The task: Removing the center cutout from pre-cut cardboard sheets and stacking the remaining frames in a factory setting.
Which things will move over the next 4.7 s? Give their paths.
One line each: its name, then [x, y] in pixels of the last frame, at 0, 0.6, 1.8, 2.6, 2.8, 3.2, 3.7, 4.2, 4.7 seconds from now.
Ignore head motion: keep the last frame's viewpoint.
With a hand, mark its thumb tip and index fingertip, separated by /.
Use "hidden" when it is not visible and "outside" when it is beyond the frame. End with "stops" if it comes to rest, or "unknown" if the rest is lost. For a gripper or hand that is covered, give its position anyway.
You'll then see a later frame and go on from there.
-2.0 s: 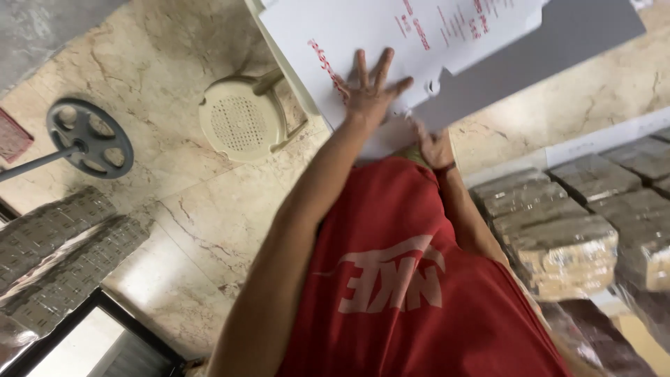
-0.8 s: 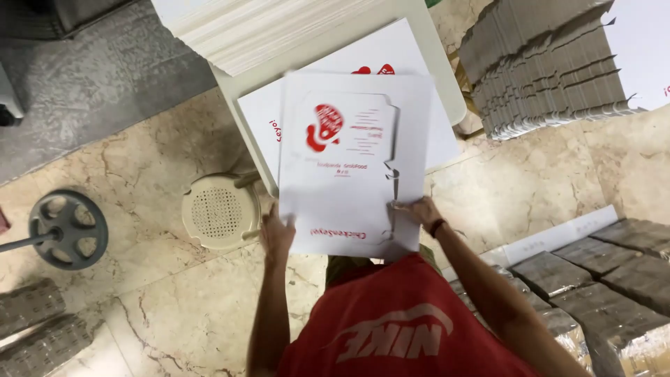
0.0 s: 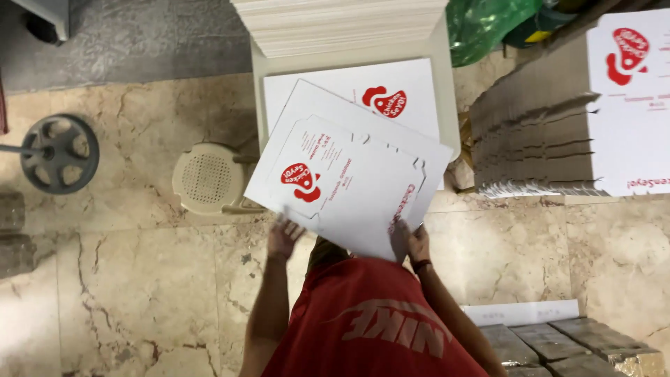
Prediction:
white cardboard outer frame: [349, 171] [339, 143] [353, 122] [358, 114] [356, 120] [351, 128] [349, 134] [346, 130] [346, 129]
printed cardboard box cutout: [351, 176] [342, 153] [355, 140] [351, 133] [357, 132] [355, 135] [354, 140] stops
left hand: [278, 217]/[286, 210] [271, 196]/[258, 182] [407, 151]/[419, 125] [418, 163]/[421, 137] [419, 163]/[424, 135] [414, 183]/[426, 139] [406, 173]/[422, 146] [403, 162]/[418, 131] [393, 161]/[417, 138]
right hand: [398, 218]/[403, 217] [421, 159]/[434, 147] [437, 124]/[440, 130] [429, 129]/[442, 139] [437, 152]/[440, 173] [431, 177]/[430, 190] [437, 180]/[424, 191] [420, 168]/[415, 183] [416, 161]/[415, 173]

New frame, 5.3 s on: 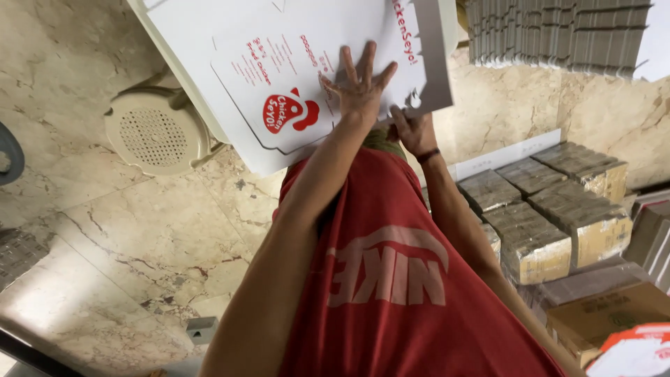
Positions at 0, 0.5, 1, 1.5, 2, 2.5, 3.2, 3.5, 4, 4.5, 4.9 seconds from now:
white cardboard outer frame: [306, 59] [315, 52] [324, 40] [325, 55] [320, 51] [330, 45] [293, 35] outside outside outside outside
printed cardboard box cutout: [314, 63] [323, 57] [326, 56] [322, 65] [312, 66] [317, 63] stops
left hand: [348, 97]/[394, 62] [336, 85]/[338, 54] [269, 138]/[230, 135] [258, 132]/[231, 134] [257, 148]/[216, 151] [247, 136]/[204, 134] [218, 179]/[169, 195] outside outside outside outside
right hand: [391, 106]/[389, 125] [404, 99]/[400, 107] [423, 24]/[439, 12] [408, 30]/[428, 6] [405, 31]/[427, 10] [421, 15]/outside outside unknown

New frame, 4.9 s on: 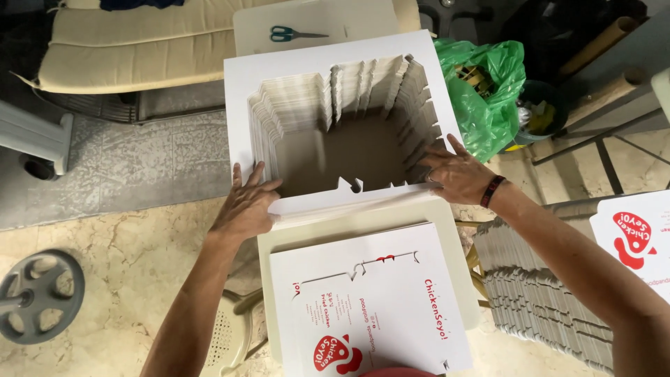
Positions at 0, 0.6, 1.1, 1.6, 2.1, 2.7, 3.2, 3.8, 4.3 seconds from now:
printed cardboard box cutout: [368, 312] [368, 312] [368, 312] [368, 312] [368, 312] [368, 312] [368, 312] [367, 318] [467, 329]
left hand: [281, 219]/[278, 200] [253, 175]/[221, 146] [311, 124]/[294, 107] [332, 81]/[333, 72] [329, 94]/[329, 86] [327, 93]/[339, 73] [276, 329]/[255, 316] [325, 373]/[301, 360] [386, 365]/[374, 330]
right hand: [430, 193]/[432, 182] [432, 141]/[453, 111] [433, 137]/[440, 129] [440, 141]/[442, 130] [438, 143]/[442, 131] [437, 137]/[442, 135] [481, 201]/[479, 185] [436, 336]/[447, 324] [559, 361]/[556, 354]

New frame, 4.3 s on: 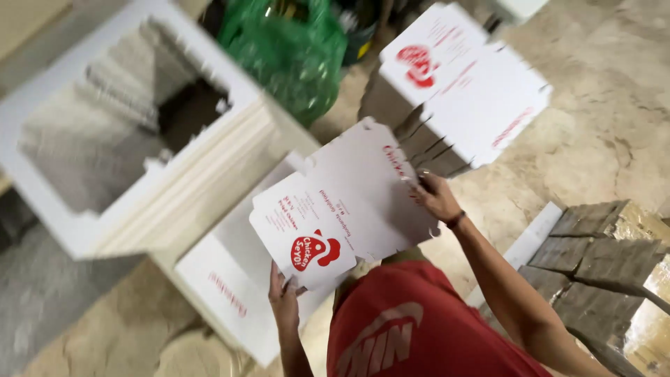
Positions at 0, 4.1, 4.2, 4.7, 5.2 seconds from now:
printed cardboard box cutout: [345, 207] [441, 101] stops
printed pre-cut cardboard sheet: [241, 274] [280, 237] [281, 241] [278, 235] [279, 233]
left hand: [294, 275]/[273, 256] [250, 202]/[238, 209] [237, 218]/[222, 223] [200, 257]/[192, 249] [200, 257]/[196, 254]
right hand: [412, 183]/[411, 180] [224, 251]/[275, 268] [218, 256]/[269, 273] [360, 216]/[369, 200] [364, 225]/[376, 209]

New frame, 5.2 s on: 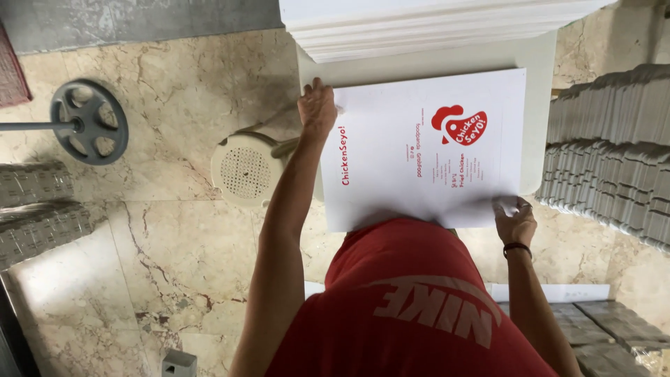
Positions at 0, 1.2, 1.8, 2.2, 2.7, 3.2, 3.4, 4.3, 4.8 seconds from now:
printed pre-cut cardboard sheet: [421, 150] [423, 155] [428, 159] [418, 160] [425, 158] [414, 171] [410, 171] [410, 175] [419, 176]
left hand: [329, 106]/[327, 100] [331, 108]/[328, 99] [350, 106]/[349, 95] [483, 94]/[496, 85] [428, 133]/[418, 96] [339, 231]/[321, 220] [411, 204]/[385, 181] [456, 192]/[479, 151] [436, 181]/[457, 145]
right hand: [495, 208]/[519, 203] [495, 212]/[516, 204] [496, 210]/[517, 203] [506, 213]/[529, 206] [493, 219]/[488, 222] [494, 225]/[490, 227] [487, 223]/[488, 226] [490, 130]/[495, 137] [505, 121]/[499, 125]

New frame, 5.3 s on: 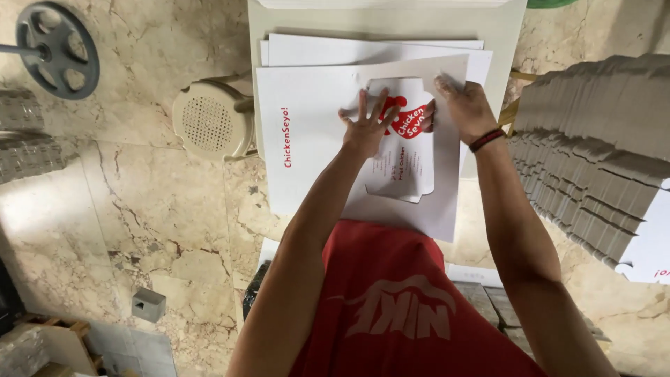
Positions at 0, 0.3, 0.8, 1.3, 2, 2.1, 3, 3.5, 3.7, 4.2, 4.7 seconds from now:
printed pre-cut cardboard sheet: [358, 145] [361, 139] [359, 137] [355, 149] [352, 153] [357, 157] [354, 156] [378, 142] [349, 165] [364, 177] [365, 152]
left hand: [370, 145]/[399, 107] [368, 147]/[398, 110] [352, 193]/[386, 158] [346, 180]/[388, 162] [296, 173]/[336, 176] [301, 175]/[341, 182] [324, 144]/[337, 122] [287, 139]/[283, 119] [271, 201]/[267, 187] [358, 251]/[359, 243] [246, 176]/[243, 168]
right hand: [439, 76]/[439, 93] [447, 176]/[445, 182] [412, 213]/[407, 204] [377, 221]/[374, 213] [339, 202]/[337, 194] [348, 200]/[348, 196] [353, 204]/[350, 197] [352, 220]/[360, 218] [366, 230]/[376, 224] [459, 214]/[466, 209] [424, 202]/[432, 202]

